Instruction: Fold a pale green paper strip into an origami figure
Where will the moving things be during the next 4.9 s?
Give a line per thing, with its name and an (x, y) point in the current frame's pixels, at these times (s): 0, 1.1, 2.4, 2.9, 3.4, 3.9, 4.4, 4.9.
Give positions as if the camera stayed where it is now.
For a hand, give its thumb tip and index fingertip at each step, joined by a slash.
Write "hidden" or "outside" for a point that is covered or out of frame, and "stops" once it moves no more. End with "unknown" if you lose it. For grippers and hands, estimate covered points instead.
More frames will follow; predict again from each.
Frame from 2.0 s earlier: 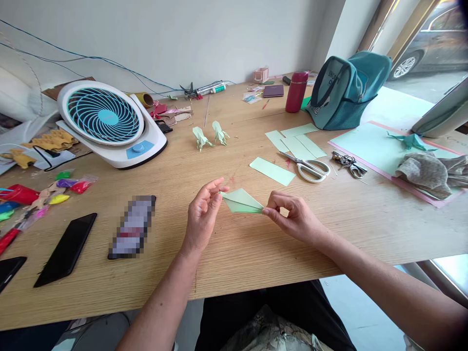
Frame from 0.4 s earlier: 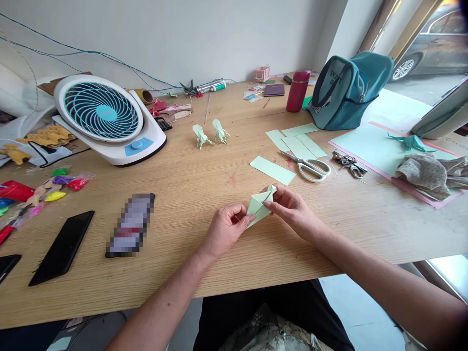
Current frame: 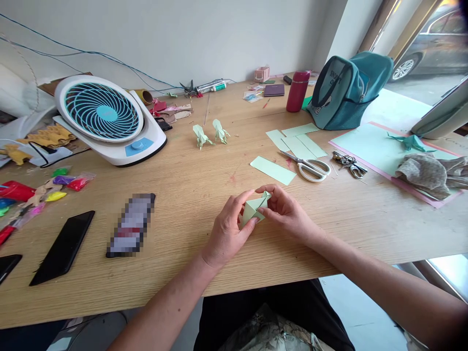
pale green folded origami paper: (254, 208) (254, 210) (255, 209) (259, 204) (265, 204) (264, 218) (266, 232) (265, 240)
left hand: (254, 218)/(254, 192) (243, 205)/(252, 192) (251, 220)/(255, 212) (253, 220)/(256, 194) (257, 225)/(265, 196) (247, 209)/(262, 205) (258, 228)/(265, 206) (264, 228)/(255, 220)
right hand: (259, 209)/(257, 193) (264, 205)/(261, 192) (267, 202)/(264, 200) (265, 194)/(268, 201) (261, 196)/(269, 205) (259, 204)/(264, 213) (255, 217)/(255, 221) (250, 229)/(257, 230)

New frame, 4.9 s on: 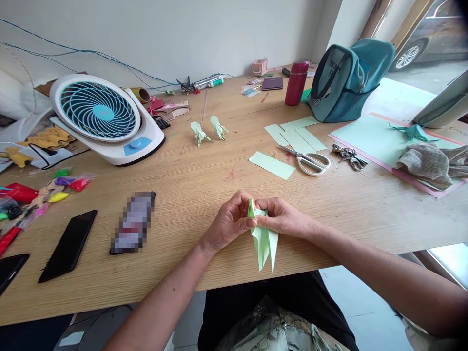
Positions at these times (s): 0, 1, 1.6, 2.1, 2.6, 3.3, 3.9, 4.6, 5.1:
pale green folded origami paper: (263, 234) (264, 229) (266, 236) (257, 228) (254, 223) (250, 208) (256, 221) (256, 217) (256, 221)
left hand: (261, 222)/(253, 214) (245, 212)/(254, 203) (249, 220)/(244, 224) (259, 207)/(253, 206) (251, 200)/(255, 202) (260, 185)/(259, 187) (261, 187)/(278, 210) (255, 182)/(276, 216) (266, 189)/(271, 219)
right hand: (248, 224)/(256, 224) (254, 215)/(258, 224) (251, 220)/(257, 229) (252, 208)/(262, 220) (254, 204)/(256, 208) (260, 199)/(262, 185) (260, 198)/(267, 197) (268, 196)/(271, 198) (264, 197)/(271, 199)

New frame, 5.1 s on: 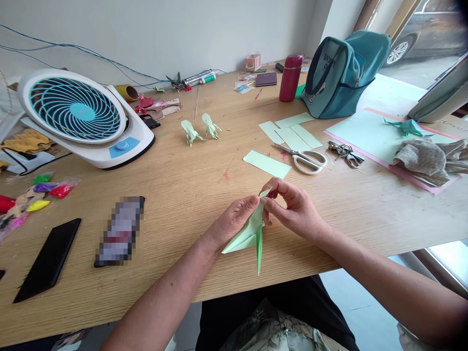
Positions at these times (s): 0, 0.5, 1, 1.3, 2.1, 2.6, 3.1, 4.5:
left hand: (260, 193)/(267, 224) (259, 194)/(264, 221) (259, 194)/(270, 215) (260, 195)/(264, 221) (263, 200)/(272, 220) (266, 203)/(276, 219) (265, 202)/(267, 222) (265, 205)/(271, 208)

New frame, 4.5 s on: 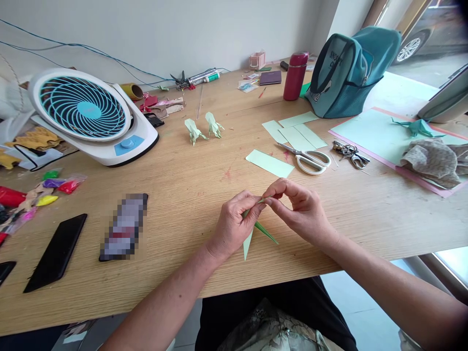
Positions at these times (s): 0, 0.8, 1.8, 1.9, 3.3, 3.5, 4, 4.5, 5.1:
pale green folded origami paper: (254, 227) (259, 234) (263, 234) (265, 239) (263, 234) (266, 234) (270, 236) (268, 233) (262, 230)
left hand: (266, 205)/(272, 208) (268, 208)/(266, 221) (265, 225)/(269, 219) (262, 226)/(270, 220) (257, 229)/(261, 233) (258, 227)/(262, 224) (270, 227)/(281, 217) (265, 222)/(271, 215) (255, 218)/(264, 220)
right hand: (268, 199)/(267, 203) (268, 199)/(271, 206) (264, 214)/(258, 219) (260, 222)/(254, 227) (272, 243)/(262, 246) (276, 231)/(269, 231) (282, 229)/(272, 232) (278, 234)/(267, 238) (268, 221)/(265, 209)

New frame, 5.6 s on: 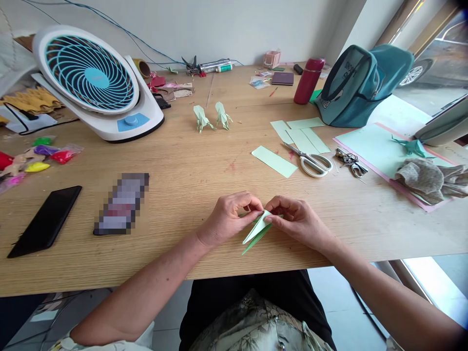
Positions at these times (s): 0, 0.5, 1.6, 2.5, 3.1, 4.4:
pale green folded origami paper: (260, 225) (257, 223) (262, 219) (267, 212) stops
left hand: (261, 211)/(262, 214) (269, 220)/(269, 214) (260, 210)/(264, 210) (256, 206)/(252, 204) (255, 204)/(247, 204) (250, 202)/(245, 206)
right hand: (265, 221)/(265, 217) (266, 215)/(268, 216) (273, 209)/(272, 214) (278, 206)/(279, 209) stops

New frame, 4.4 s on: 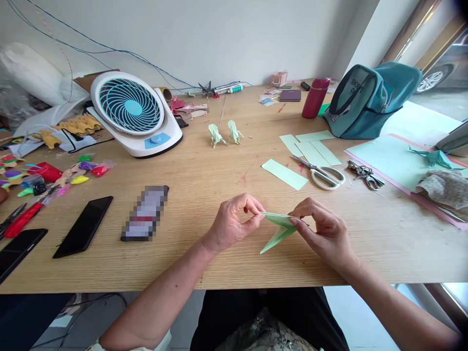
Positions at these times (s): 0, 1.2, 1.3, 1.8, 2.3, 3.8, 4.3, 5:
pale green folded origami paper: (281, 226) (285, 234) (285, 234) (283, 237) (277, 223) (283, 231) (297, 224) (292, 198)
left hand: (263, 214)/(258, 218) (277, 224)/(274, 225) (278, 224)/(275, 225) (279, 224)/(272, 231) (264, 212)/(258, 218) (266, 222)/(267, 230) (271, 220)/(265, 228) (283, 219)/(273, 226)
right hand: (292, 220)/(292, 223) (284, 225)/(282, 226) (284, 224)/(282, 225) (282, 227)/(281, 229) (291, 217)/(290, 219) (293, 223)/(293, 228) (300, 211)/(302, 219) (289, 214)/(290, 223)

